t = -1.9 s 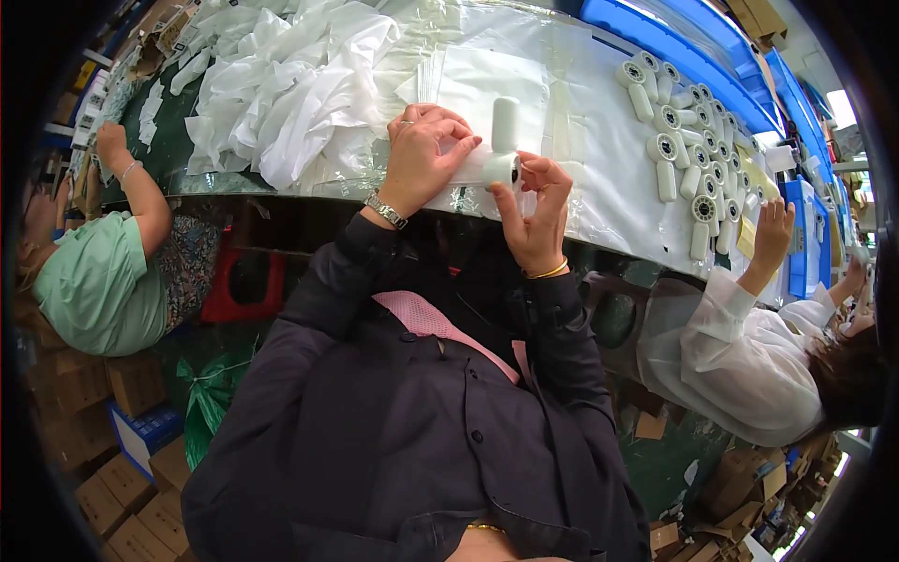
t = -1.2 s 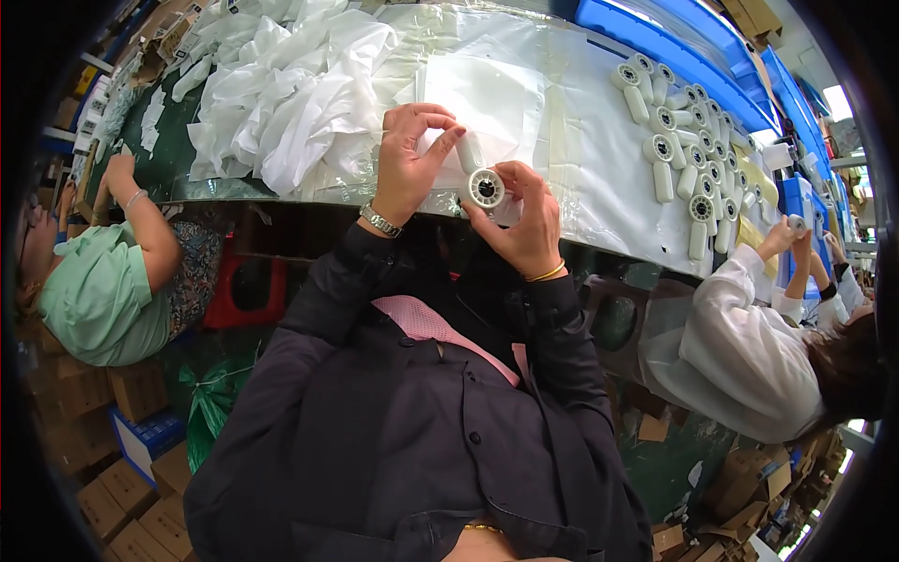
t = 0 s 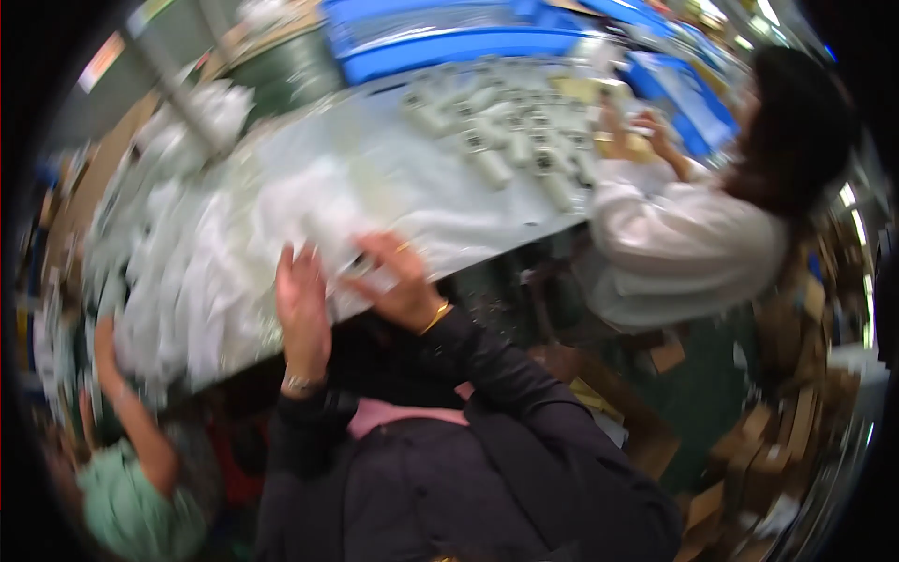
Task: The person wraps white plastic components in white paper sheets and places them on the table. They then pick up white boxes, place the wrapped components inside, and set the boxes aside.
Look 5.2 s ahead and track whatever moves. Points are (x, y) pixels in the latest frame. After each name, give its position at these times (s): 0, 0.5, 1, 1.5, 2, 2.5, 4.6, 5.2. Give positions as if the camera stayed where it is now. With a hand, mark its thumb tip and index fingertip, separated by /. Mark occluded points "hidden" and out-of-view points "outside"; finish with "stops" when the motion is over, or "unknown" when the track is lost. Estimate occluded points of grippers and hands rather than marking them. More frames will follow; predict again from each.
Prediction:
white handheld mini fan: (346, 259) (316, 261) (330, 251) (334, 249) (322, 243) (254, 245) hidden (463, 171)
thin white wrapping bag: (309, 218) (302, 218) (318, 211) (320, 223) (305, 233) (247, 241) hidden hidden
left hand: (310, 261)/(300, 243) (302, 257)/(290, 237) (331, 264)/(308, 237) (357, 269)/(332, 240) (344, 264)/(323, 247) (276, 259)/(268, 246) (315, 277)/(300, 264) (339, 277)/(322, 266)
right hand: (353, 280)/(360, 238) (333, 302)/(341, 245) (344, 288)/(349, 241) (366, 277)/(370, 257) (368, 279)/(367, 271) (361, 285)/(366, 280) (419, 194)/(432, 163) (455, 165)/(479, 161)

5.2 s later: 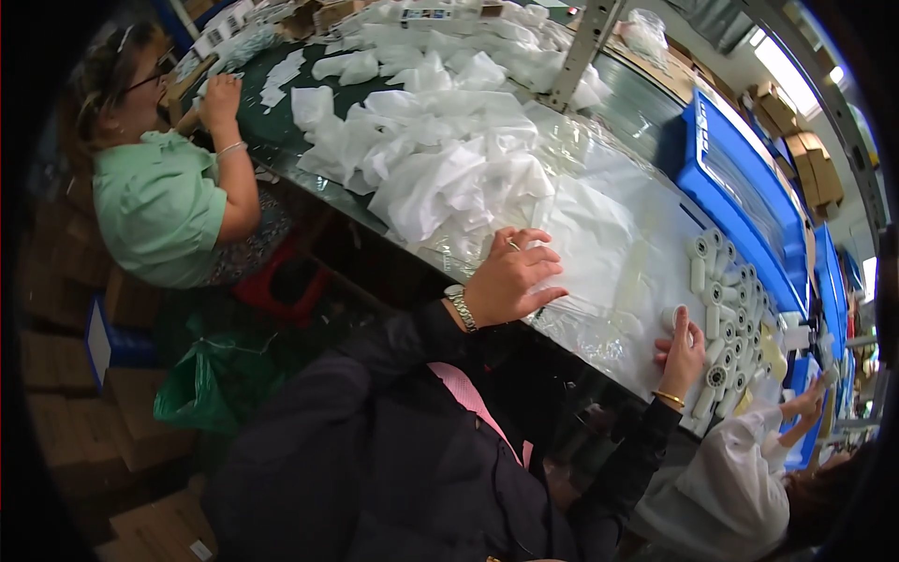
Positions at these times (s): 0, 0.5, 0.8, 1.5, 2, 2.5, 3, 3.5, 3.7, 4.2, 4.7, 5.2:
white handheld mini fan: (674, 319) (653, 314) (622, 283) (627, 282) (621, 283) (619, 284) (617, 282) (622, 281) (619, 289) (599, 281) (616, 288) (609, 285)
left hand: (560, 294)/(559, 273) (563, 291)/(558, 273) (564, 292)/(559, 274) (564, 293)/(559, 273) (561, 292)/(556, 273) (567, 271)/(566, 209) (443, 25)/(427, 19) (562, 279)/(569, 269) (565, 275)/(569, 265) (561, 274)/(561, 266) (562, 268)/(559, 264) (565, 280)/(560, 273)
right hand: (679, 313)/(685, 323) (647, 308)/(667, 303) (613, 293)/(636, 287) (614, 297)/(639, 294) (607, 297)/(634, 294) (605, 297)/(631, 294) (604, 299)/(632, 296) (595, 303)/(634, 300) (592, 307)/(633, 304) (576, 304)/(613, 295) (587, 308)/(623, 306) (590, 311)/(625, 305)

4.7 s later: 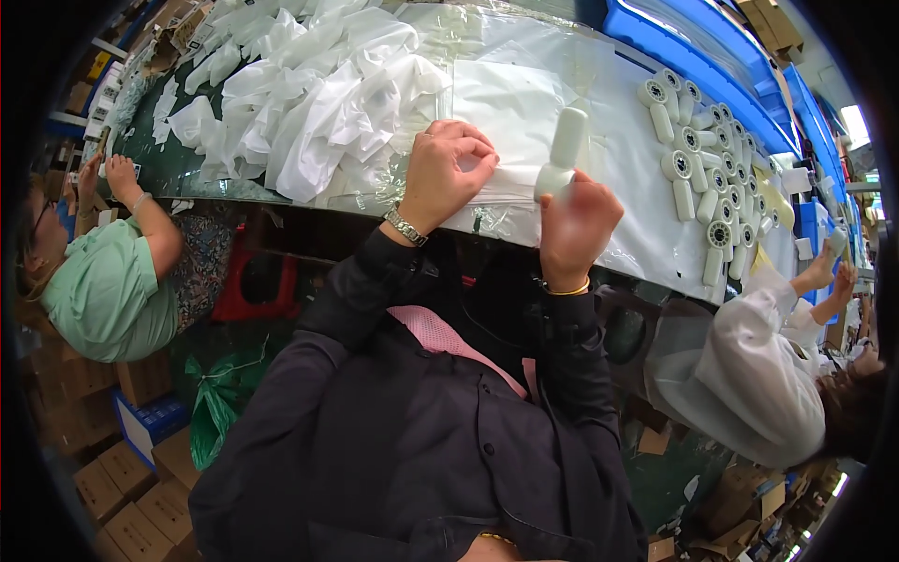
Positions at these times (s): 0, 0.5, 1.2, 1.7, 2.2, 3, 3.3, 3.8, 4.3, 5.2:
white handheld mini fan: (560, 160) (551, 159) (534, 162) (509, 191) (515, 187) (542, 176) (533, 165) (511, 159) (527, 150) (530, 155)
thin white wrapping bag: (503, 119) (497, 122) (496, 119) (495, 115) (494, 122) (517, 115) (511, 130) (506, 132) (528, 132) (537, 142)
left hand: (493, 158)/(488, 156) (502, 170)/(494, 165) (493, 141)/(484, 142) (488, 134)/(480, 137) (492, 140)/(481, 136) (513, 167)/(504, 136) (534, 190)/(540, 173) (519, 169)/(526, 157) (493, 155)/(496, 165) (520, 171)/(517, 179)
right hand: (534, 193)/(577, 178) (539, 195)/(579, 176) (517, 195)/(560, 179) (505, 221)/(538, 171) (500, 216)/(548, 148) (523, 195)/(559, 165) (528, 194)/(554, 161) (521, 190)/(541, 164) (527, 186)/(539, 181) (537, 197)/(550, 194)

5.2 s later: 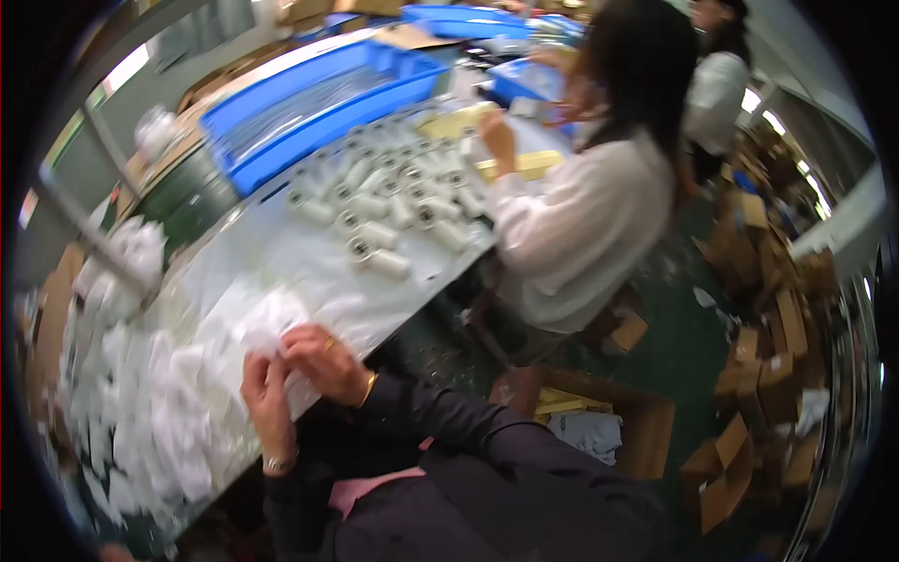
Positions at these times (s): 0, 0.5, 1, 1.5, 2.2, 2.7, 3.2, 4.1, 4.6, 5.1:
white handheld mini fan: (267, 341) (296, 317) (263, 330) (175, 335) (167, 308) (169, 322) hidden hidden hidden hidden
white handheld mini fan: (377, 257) (377, 257) (377, 257) (377, 257) (377, 257) (377, 257) (377, 257) (365, 269) (360, 276) (354, 279)
thin white wrapping bag: (267, 326) (289, 311) (259, 332) (169, 330) (168, 302) (172, 316) hidden hidden hidden hidden
left hand: (276, 354)/(280, 359) (285, 340)/(287, 334) (268, 329)/(280, 316) (183, 330)/(185, 323) (162, 303)/(165, 304) (169, 332)/(156, 327) (270, 368)/(247, 351) (291, 367)/(269, 350) (292, 367)/(269, 350) (287, 366)/(261, 346)
right hand: (297, 357)/(294, 352) (313, 336)/(304, 318) (306, 374)/(297, 367) (304, 373)/(297, 362) (304, 375)/(301, 370) (304, 376)/(304, 371) (305, 344)/(302, 336) (351, 271)/(372, 245) (343, 275)/(369, 256) (340, 282)/(363, 257)

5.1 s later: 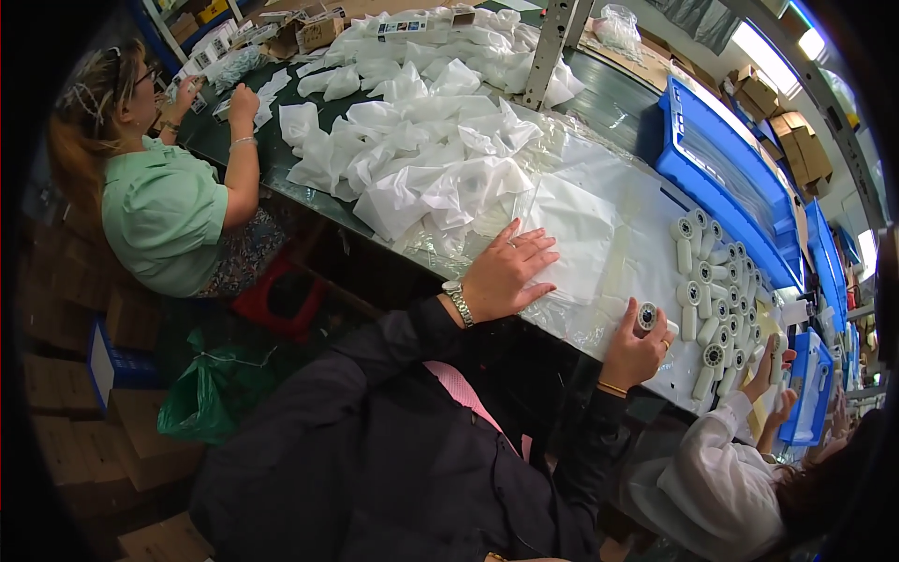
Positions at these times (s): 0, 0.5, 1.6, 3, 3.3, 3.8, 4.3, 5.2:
white handheld mini fan: (646, 318) (645, 321) (621, 277) (631, 294) stops
small white printed box: hidden hidden (318, 128) (318, 128) (318, 128) (319, 134) (321, 133) (294, 98)
left hand: (551, 288)/(558, 254) (472, 72)/(458, 50) (551, 278)/(548, 265) (460, 204)/(457, 195) (339, 133)/(331, 122) (316, 147)/(304, 132) (314, 140)/(302, 130) (301, 135)/(286, 140)
right hand: (633, 302)/(657, 312) (631, 305)/(657, 313) (617, 298)/(630, 281) (615, 292)/(639, 284) (585, 249)/(604, 236) (437, 226)/(442, 203) (322, 317)/(319, 308) (310, 267)/(293, 284)

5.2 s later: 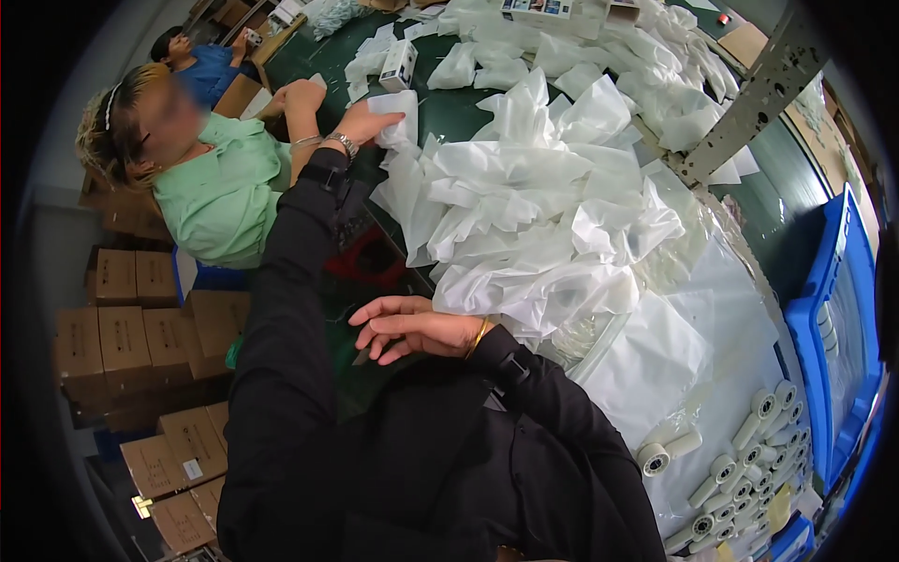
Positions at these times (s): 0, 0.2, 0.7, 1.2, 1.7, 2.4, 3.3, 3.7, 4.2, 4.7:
mini fan wrapped in a white bag: (395, 119) (393, 121) (439, 127) (517, 88) hidden hidden hidden hidden hidden hidden
left hand: (401, 115)/(387, 111) (389, 105)/(384, 109) (437, 138)/(432, 118) (510, 93)/(519, 60) (506, 45)/(513, 21) (560, 79)/(565, 62) (566, 71)/(565, 59) (678, 152)/(723, 129) (670, 151)/(724, 151) (686, 142)/(716, 135)
right hand: (369, 335)/(355, 333) (367, 358)/(352, 354) (367, 367)/(354, 359) (371, 353)/(353, 347) (372, 338)/(354, 336) (373, 336)/(357, 335) (372, 334)/(356, 327) (370, 332)/(357, 334) (380, 319)/(361, 341) (379, 316)/(359, 335)

